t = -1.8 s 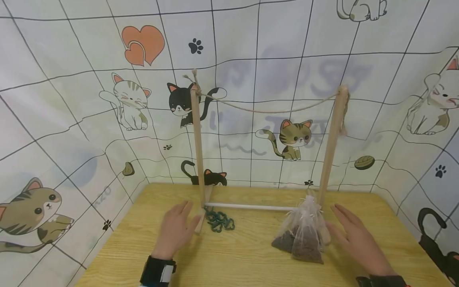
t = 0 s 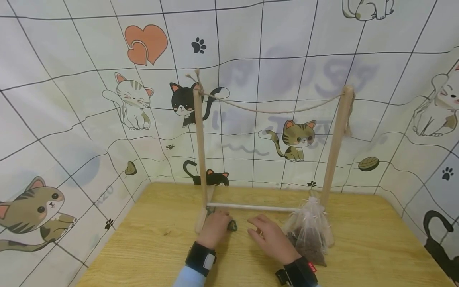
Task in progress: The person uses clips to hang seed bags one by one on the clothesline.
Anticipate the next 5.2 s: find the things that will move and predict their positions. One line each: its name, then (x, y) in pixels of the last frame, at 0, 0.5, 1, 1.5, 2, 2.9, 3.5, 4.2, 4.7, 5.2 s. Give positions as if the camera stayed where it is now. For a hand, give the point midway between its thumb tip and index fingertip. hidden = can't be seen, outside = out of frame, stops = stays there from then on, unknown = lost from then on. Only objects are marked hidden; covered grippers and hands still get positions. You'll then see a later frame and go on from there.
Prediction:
green plastic clip: (232, 226) (230, 225) (242, 219) (248, 222) (252, 219) (246, 214) (244, 214) (236, 208) (228, 174) (220, 122)
mesh bag of reddish-brown seeds: (311, 239) (311, 239) (311, 239) (311, 239) (311, 239) (311, 239) (305, 241) (286, 228) (272, 207) (251, 179)
left hand: (231, 224) (228, 222) (241, 217) (249, 220) (252, 216) (248, 213) (246, 212) (238, 206) (232, 171) (221, 114)
right hand: (250, 226) (251, 225) (256, 218) (256, 224) (259, 223) (309, 212) (313, 230) (300, 216) (280, 189) (257, 157)

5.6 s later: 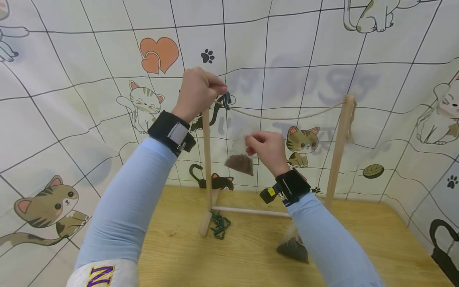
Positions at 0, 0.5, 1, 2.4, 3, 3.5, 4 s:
green plastic clip: (227, 100) (227, 106) (230, 110) (226, 117) stops
mesh bag of reddish-brown seeds: (240, 157) (234, 143) (230, 138) (227, 143) stops
left hand: (229, 88) (229, 94) (232, 100) (224, 111) (222, 155) (221, 183) (224, 200)
right hand: (249, 139) (241, 124) (236, 117) (269, 138) (326, 169) (323, 200) (316, 212)

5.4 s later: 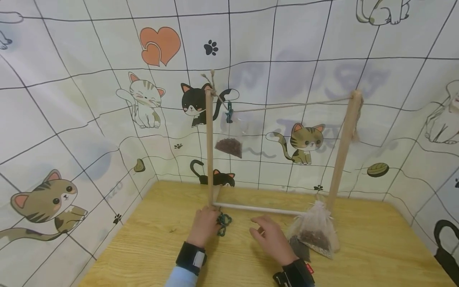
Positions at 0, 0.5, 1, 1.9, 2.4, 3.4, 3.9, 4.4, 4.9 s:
green plastic clip: (225, 219) (227, 219) (229, 216) (256, 221) (256, 221) (253, 221) (251, 223) (251, 223) (248, 199)
mesh bag of reddish-brown seeds: (315, 230) (315, 230) (315, 230) (315, 230) (315, 230) (314, 232) (311, 231) (310, 231) (300, 224)
left hand: (223, 222) (223, 223) (229, 217) (252, 218) (258, 219) (253, 219) (254, 220) (253, 221) (249, 197)
right hand: (252, 224) (252, 225) (256, 222) (260, 220) (260, 221) (325, 214) (324, 217) (319, 220) (305, 212)

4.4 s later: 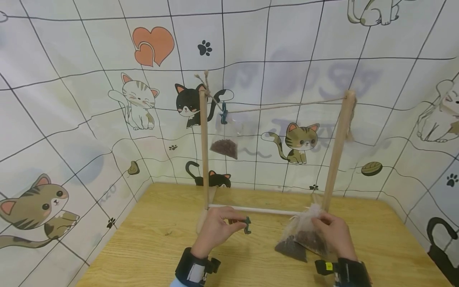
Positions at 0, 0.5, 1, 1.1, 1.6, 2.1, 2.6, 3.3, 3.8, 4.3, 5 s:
green plastic clip: (247, 225) (243, 200) (244, 132) (245, 122) (246, 109) (249, 115) (248, 112) (248, 120) stops
mesh bag of reddish-brown seeds: (306, 230) (296, 224) (268, 187) (266, 178) (257, 148) (251, 136) (248, 138) (248, 145) stops
left hand: (249, 222) (245, 198) (248, 129) (250, 117) (251, 97) (253, 103) (253, 110) (247, 113) (224, 146) (218, 180) (218, 208)
right hand: (315, 219) (301, 212) (278, 174) (275, 166) (267, 133) (258, 120) (258, 123) (272, 138) (295, 158) (299, 183) (281, 209)

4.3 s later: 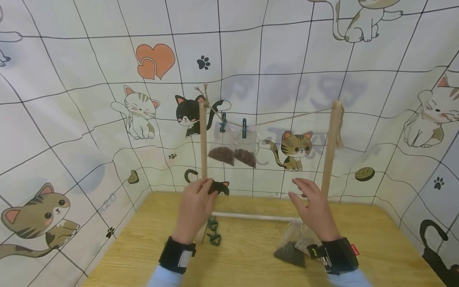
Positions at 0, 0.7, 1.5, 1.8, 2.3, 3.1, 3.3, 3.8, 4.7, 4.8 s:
green plastic clip: (214, 238) (214, 238) (214, 238) (218, 236) (219, 239) (231, 233) (240, 231) (246, 229) stops
left hand: (217, 186) (217, 213) (218, 231) (220, 240) (217, 242) (228, 234) (237, 231) (246, 228) (249, 225) (249, 225)
right hand: (294, 187) (278, 213) (256, 225) (253, 227) (252, 228) (251, 229) (251, 229) (253, 231) (280, 218) (290, 216)

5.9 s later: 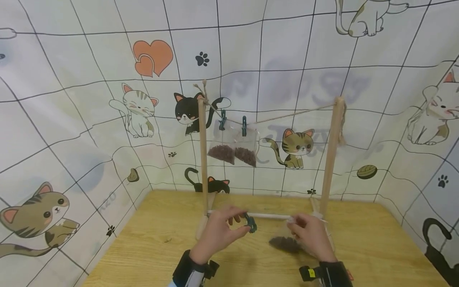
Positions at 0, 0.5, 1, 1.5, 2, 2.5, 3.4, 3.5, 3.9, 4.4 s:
green plastic clip: (251, 223) (260, 198) (266, 144) (270, 118) (272, 119) (271, 122) (272, 128) stops
mesh bag of black seeds: (285, 238) (283, 221) (280, 181) (281, 157) (280, 147) (275, 146) (271, 153) stops
left hand: (253, 221) (264, 197) (269, 143) (274, 111) (274, 108) (273, 110) (272, 114) (267, 116) (242, 147) (242, 181)
right hand: (291, 223) (287, 198) (288, 157) (288, 133) (284, 123) (283, 120) (284, 128) (287, 130) (299, 152) (301, 185)

